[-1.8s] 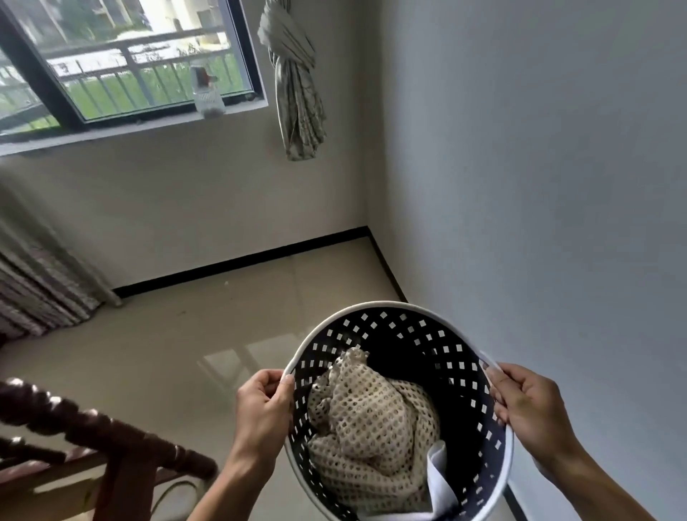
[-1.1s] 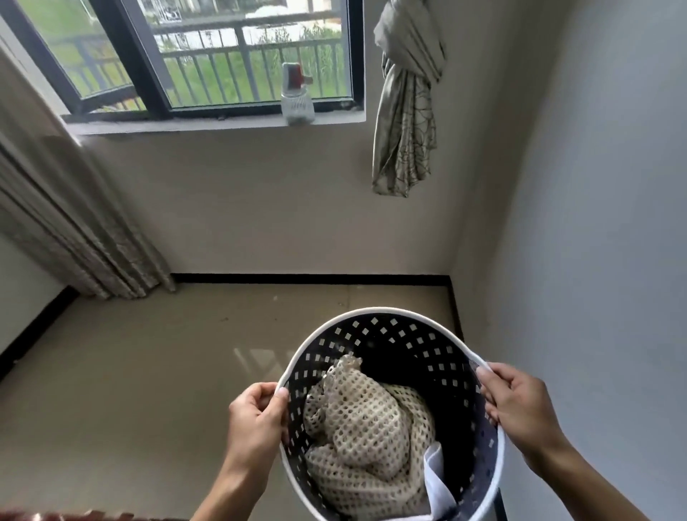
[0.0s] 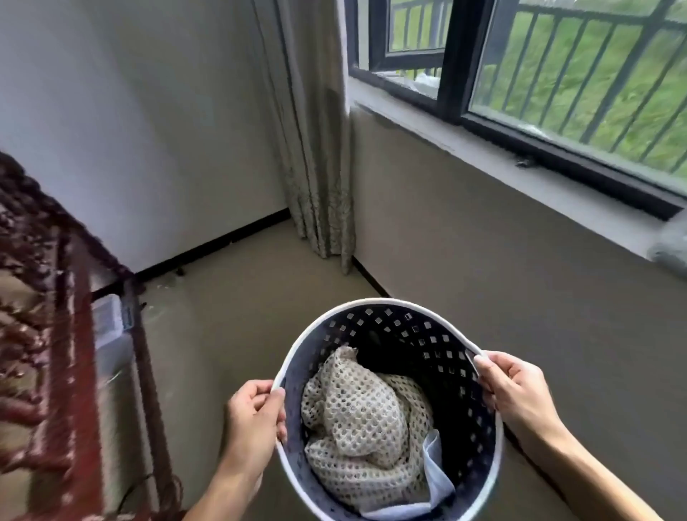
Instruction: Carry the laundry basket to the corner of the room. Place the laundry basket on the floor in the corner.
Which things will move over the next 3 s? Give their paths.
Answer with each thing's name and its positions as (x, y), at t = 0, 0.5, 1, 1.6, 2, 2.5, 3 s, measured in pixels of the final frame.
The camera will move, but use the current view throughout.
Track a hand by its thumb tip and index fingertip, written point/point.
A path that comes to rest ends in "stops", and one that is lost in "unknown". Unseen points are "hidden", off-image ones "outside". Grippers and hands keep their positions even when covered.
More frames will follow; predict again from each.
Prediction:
dark perforated laundry basket with white rim, holding clothes: (388, 416) (300, 242) (267, 171) (223, 139) (222, 141) (244, 189) (257, 221)
left hand: (280, 392)/(286, 394) (226, 237)/(229, 240) (210, 176)/(214, 179) (178, 141)/(180, 143) (184, 142)/(188, 141) (218, 196)/(219, 195) (235, 227)/(235, 225)
right hand: (475, 359)/(463, 369) (358, 206)/(350, 215) (302, 144)/(298, 152) (254, 121)/(258, 130) (254, 131)/(253, 133) (266, 180)/(268, 185) (279, 216)/(279, 218)

